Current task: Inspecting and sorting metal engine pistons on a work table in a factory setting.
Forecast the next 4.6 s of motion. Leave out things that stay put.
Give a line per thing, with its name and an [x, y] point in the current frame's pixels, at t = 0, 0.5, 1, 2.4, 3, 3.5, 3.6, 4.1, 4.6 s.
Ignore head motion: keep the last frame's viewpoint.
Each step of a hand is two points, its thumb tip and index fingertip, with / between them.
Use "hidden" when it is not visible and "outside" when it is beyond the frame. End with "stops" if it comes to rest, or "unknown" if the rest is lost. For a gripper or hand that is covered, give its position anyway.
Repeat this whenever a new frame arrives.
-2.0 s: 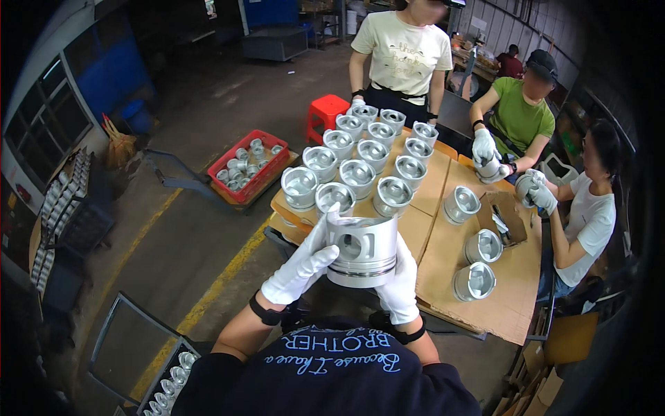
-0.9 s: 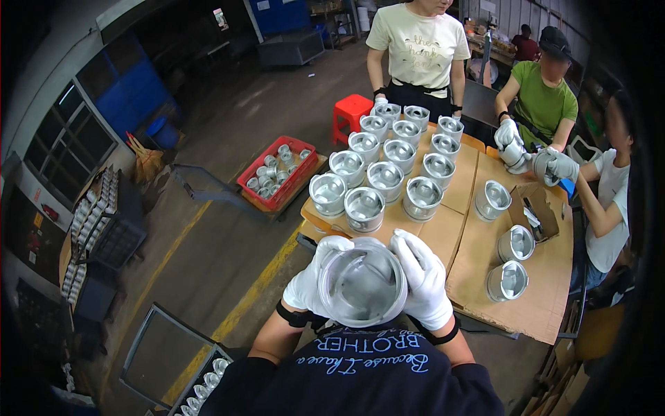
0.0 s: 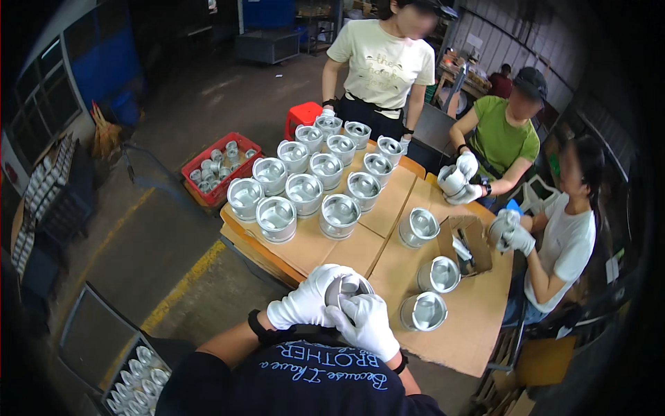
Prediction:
silver metal piston: [348, 296] [328, 258] [313, 244] stops
silver metal piston: [424, 312] [424, 312] [424, 312] [365, 309] [306, 319] [319, 321] [321, 317] [352, 317] [340, 327]
left hand: [351, 327]/[359, 275] [305, 280]/[308, 240] [290, 266]/[302, 239] [329, 291]/[348, 282] [307, 356]/[304, 291] [271, 340]/[276, 303] [279, 335]/[281, 302] [293, 301]/[344, 301] [321, 330]/[319, 269]
right hand: [333, 312]/[341, 307] [311, 273]/[320, 266] [301, 262]/[308, 251] [358, 344]/[364, 334] [346, 304]/[322, 296] [347, 291]/[318, 289] [353, 286]/[322, 284] [387, 317]/[378, 305] [403, 315]/[371, 315]

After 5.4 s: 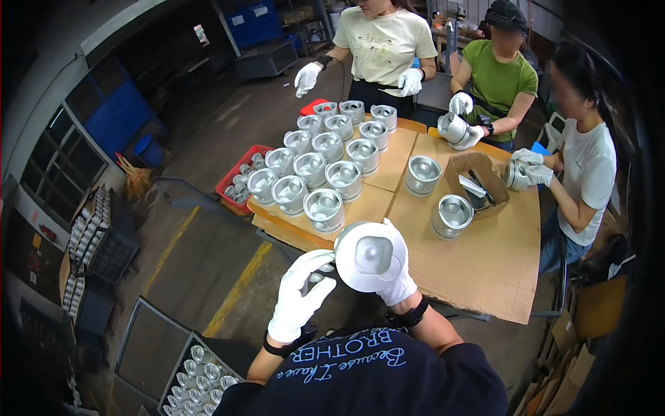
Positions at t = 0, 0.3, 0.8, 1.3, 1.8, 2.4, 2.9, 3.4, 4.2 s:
silver metal piston: [370, 257] [363, 259] [363, 265] [342, 266] [305, 277] [308, 267] [318, 255] [319, 259] [335, 253]
left hand: [333, 284]/[331, 260] [332, 291]/[325, 264] [339, 289]/[301, 251] [331, 294]/[348, 270] [282, 266]/[308, 245] [294, 255]/[295, 232] [301, 253]/[285, 226] [318, 263]/[286, 232] [340, 264]/[289, 227]
right hand: [384, 224]/[360, 228] [383, 228]/[356, 231] [380, 230]/[352, 236] [379, 224]/[349, 239] [360, 278]/[353, 256] [329, 290]/[337, 237] [340, 280]/[350, 227] [333, 261]/[327, 222] [335, 289]/[357, 226]

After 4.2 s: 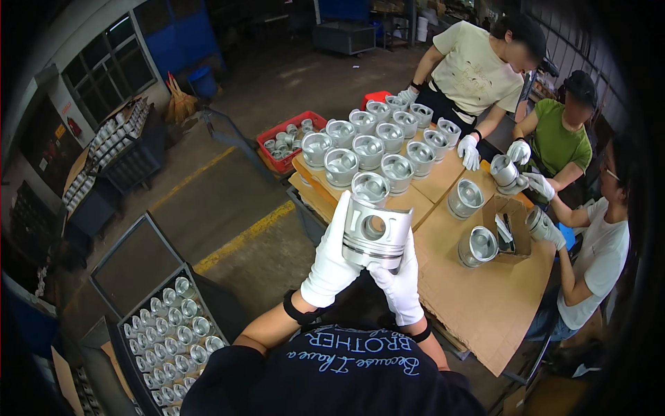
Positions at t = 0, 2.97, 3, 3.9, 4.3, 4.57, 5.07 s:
silver metal piston: [376, 235] [401, 247] [401, 247] [400, 251] [393, 253] [400, 244] [379, 247]
left hand: [375, 247]/[345, 194] [394, 275]/[392, 225] [396, 277]/[394, 226] [393, 288]/[404, 246] [396, 287]/[412, 257] [373, 278]/[373, 236] [354, 278]/[355, 237]
right hand: [366, 268]/[401, 219] [412, 246]/[406, 230] [413, 248]/[405, 231] unknown

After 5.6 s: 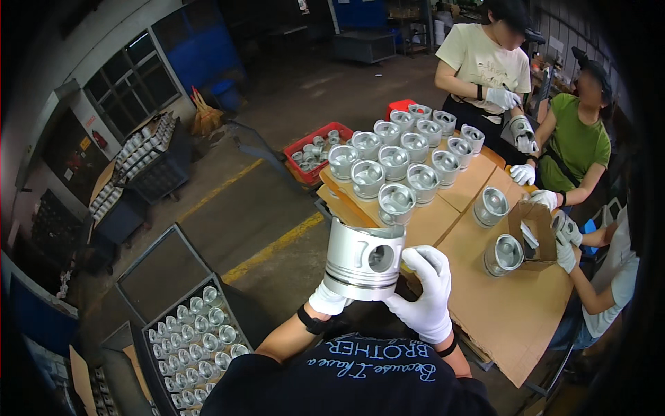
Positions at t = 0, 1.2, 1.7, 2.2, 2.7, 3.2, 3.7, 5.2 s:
silver metal piston: [364, 260] [371, 240] [419, 246] [442, 254] [442, 229] [473, 212] [494, 205] [473, 207]
left hand: [367, 262]/[373, 236] [366, 231]/[380, 216] [418, 241]/[428, 228] [427, 232]/[448, 232] [434, 222]/[443, 220] [466, 213]/[472, 208] [495, 214]/[494, 199] [465, 206]/[467, 193]
right hand: [388, 290]/[405, 254] [438, 286]/[434, 282] [458, 290]/[460, 287] [465, 280]/[473, 280] [465, 255]/[472, 258] [498, 278]/[501, 269] [503, 256]/[516, 234] [503, 256]/[509, 241]

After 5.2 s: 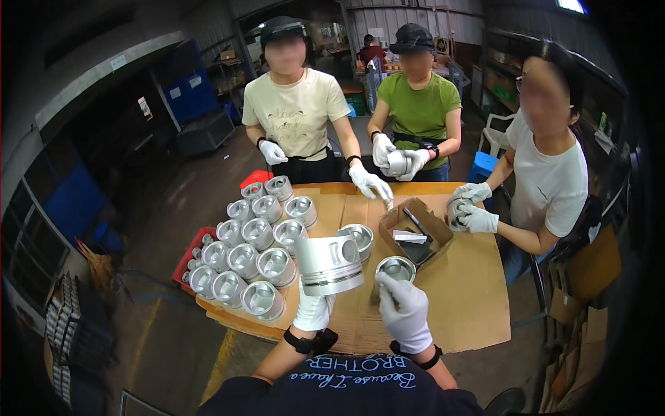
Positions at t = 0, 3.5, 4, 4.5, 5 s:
silver metal piston: [329, 265] hidden hidden [276, 300] [285, 298]
right hand: [383, 293]/[378, 279] [432, 231]/[430, 227] [424, 242]/[429, 242] [435, 254]/[430, 236] [325, 308]/[321, 312]

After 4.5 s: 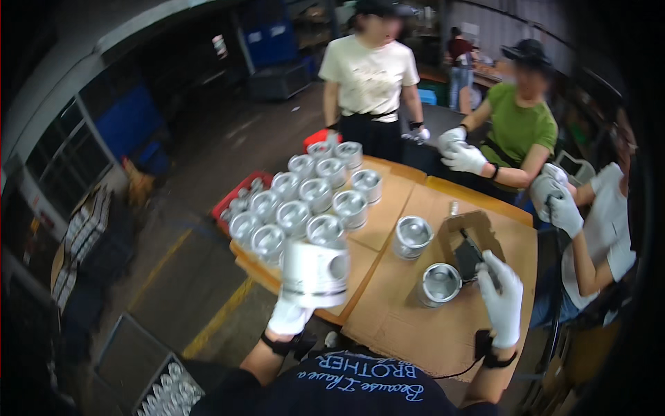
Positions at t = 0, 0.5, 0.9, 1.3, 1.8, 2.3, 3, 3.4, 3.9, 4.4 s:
silver metal piston: [315, 275] [324, 274] [317, 280] [318, 282] [310, 281] [286, 271] [256, 318] [278, 298] [307, 266] [312, 270]
left hand: [307, 285]/[309, 262] [310, 275]/[326, 264] [300, 273]/[311, 260] [293, 270]/[308, 261] [296, 282]/[307, 268] [278, 274]/[295, 255] [251, 326]/[268, 297] [276, 306]/[291, 282] [283, 267]/[300, 247] [294, 270]/[308, 256]
right hand: [484, 276]/[486, 256] [366, 299]/[360, 302] [339, 304]/[353, 300] [339, 306]/[354, 301] [337, 304]/[346, 300] [396, 305]/[394, 303] [394, 322]/[392, 320] [402, 317]/[399, 313] [410, 311]/[408, 307] [472, 286]/[473, 275]

